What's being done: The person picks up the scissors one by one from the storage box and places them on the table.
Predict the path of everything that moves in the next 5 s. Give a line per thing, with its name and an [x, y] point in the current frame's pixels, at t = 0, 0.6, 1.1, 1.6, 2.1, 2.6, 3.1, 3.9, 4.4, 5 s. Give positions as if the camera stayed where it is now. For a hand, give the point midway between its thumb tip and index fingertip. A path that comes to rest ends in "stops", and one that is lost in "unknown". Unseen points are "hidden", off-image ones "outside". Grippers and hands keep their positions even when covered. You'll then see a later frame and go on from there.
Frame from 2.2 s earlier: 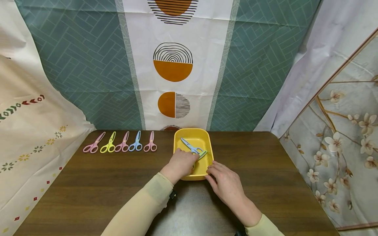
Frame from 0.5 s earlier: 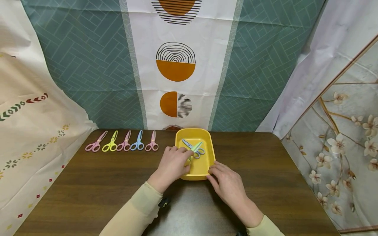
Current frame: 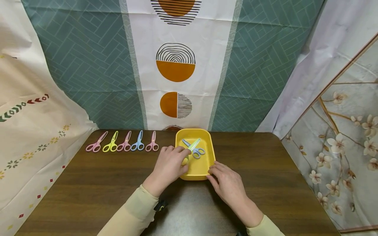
light green scissors: [191, 148] [181, 151] [169, 154] [158, 160] [151, 165] [146, 168] [145, 169] stops
left hand: [187, 159] [177, 161] [165, 164] [155, 171] [149, 176] [144, 178] [143, 180] [144, 180] [145, 181] [148, 183]

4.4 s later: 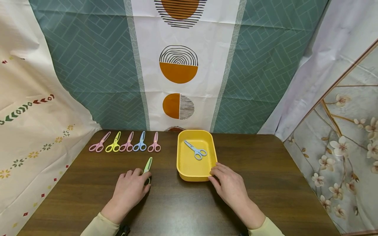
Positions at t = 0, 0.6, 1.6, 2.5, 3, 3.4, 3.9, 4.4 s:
light green scissors: [146, 169] [146, 170] [146, 171] [146, 171] [144, 170] [139, 170] [132, 168] [123, 167]
left hand: [147, 181] [150, 184] [151, 188] [149, 187] [147, 186] [144, 186] [137, 183] [127, 182]

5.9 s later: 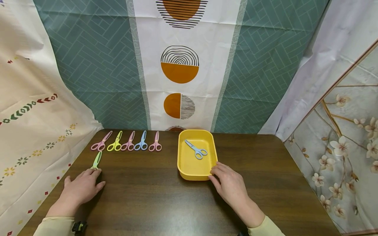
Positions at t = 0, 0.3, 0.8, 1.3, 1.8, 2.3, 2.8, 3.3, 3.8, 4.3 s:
light green scissors: [95, 165] [94, 165] [88, 167] [88, 165] [87, 167] stops
left hand: [100, 177] [98, 178] [93, 179] [92, 178] unknown

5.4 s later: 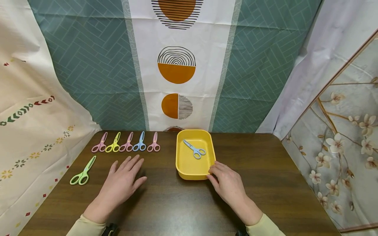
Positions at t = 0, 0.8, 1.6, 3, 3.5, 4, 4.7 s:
left hand: [143, 169] [164, 167] [178, 165] [190, 155] [193, 153] [196, 152] [199, 153]

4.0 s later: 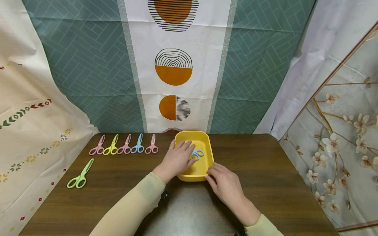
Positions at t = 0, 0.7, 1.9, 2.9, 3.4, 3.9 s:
left hand: [193, 153] [197, 154] [198, 161] [199, 164] [198, 163] [195, 167]

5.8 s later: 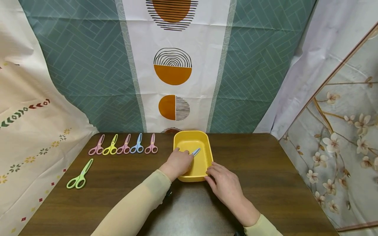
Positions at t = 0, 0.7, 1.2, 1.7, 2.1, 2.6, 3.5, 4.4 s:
light blue scissors: [193, 155] [194, 156] [193, 153] [192, 150] [189, 147] [185, 148] [174, 153] [162, 162]
left hand: [188, 162] [190, 163] [191, 160] [190, 157] [187, 156] [183, 157] [171, 163] [159, 170]

